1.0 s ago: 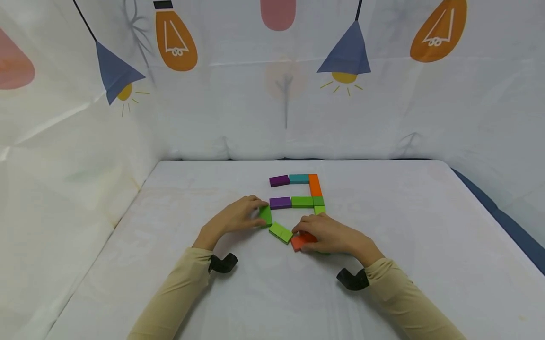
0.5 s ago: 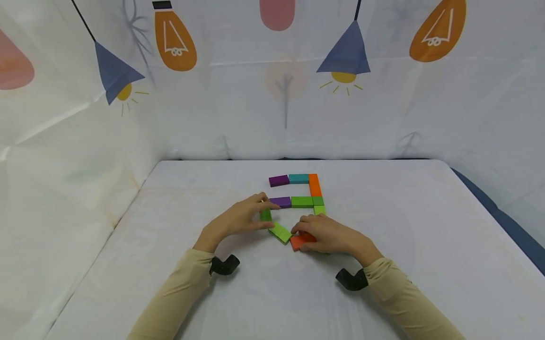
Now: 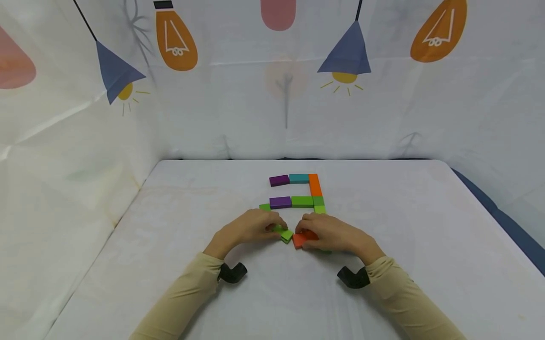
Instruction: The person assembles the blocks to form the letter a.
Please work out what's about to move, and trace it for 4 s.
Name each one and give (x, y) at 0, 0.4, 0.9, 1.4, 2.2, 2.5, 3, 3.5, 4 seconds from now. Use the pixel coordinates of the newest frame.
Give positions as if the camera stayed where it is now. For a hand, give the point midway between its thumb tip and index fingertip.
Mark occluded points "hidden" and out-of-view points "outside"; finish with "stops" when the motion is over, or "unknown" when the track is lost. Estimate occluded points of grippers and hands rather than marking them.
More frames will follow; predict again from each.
small green square block: hidden (327, 247) (327, 247) (327, 247) (327, 247) (327, 247) (325, 238) stops
left hand: (283, 237) (284, 236) (282, 237) (280, 238) (280, 237) (288, 232) (299, 234) (299, 236) (297, 239)
right hand: (300, 244) (302, 240) (302, 238) (300, 237) (301, 232) (310, 221) (323, 239) stops

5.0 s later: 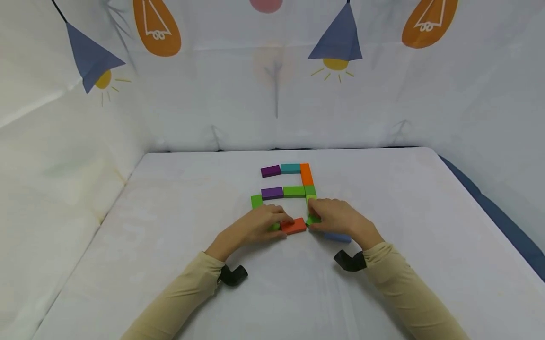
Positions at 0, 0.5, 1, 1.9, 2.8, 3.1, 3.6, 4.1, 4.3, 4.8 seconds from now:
left hand: (291, 234) (288, 231) (268, 230) (272, 229) (264, 202) (264, 203) (260, 202) stops
right hand: (313, 225) (317, 224) (322, 227) (325, 229) (325, 228) (327, 229) (331, 234) stops

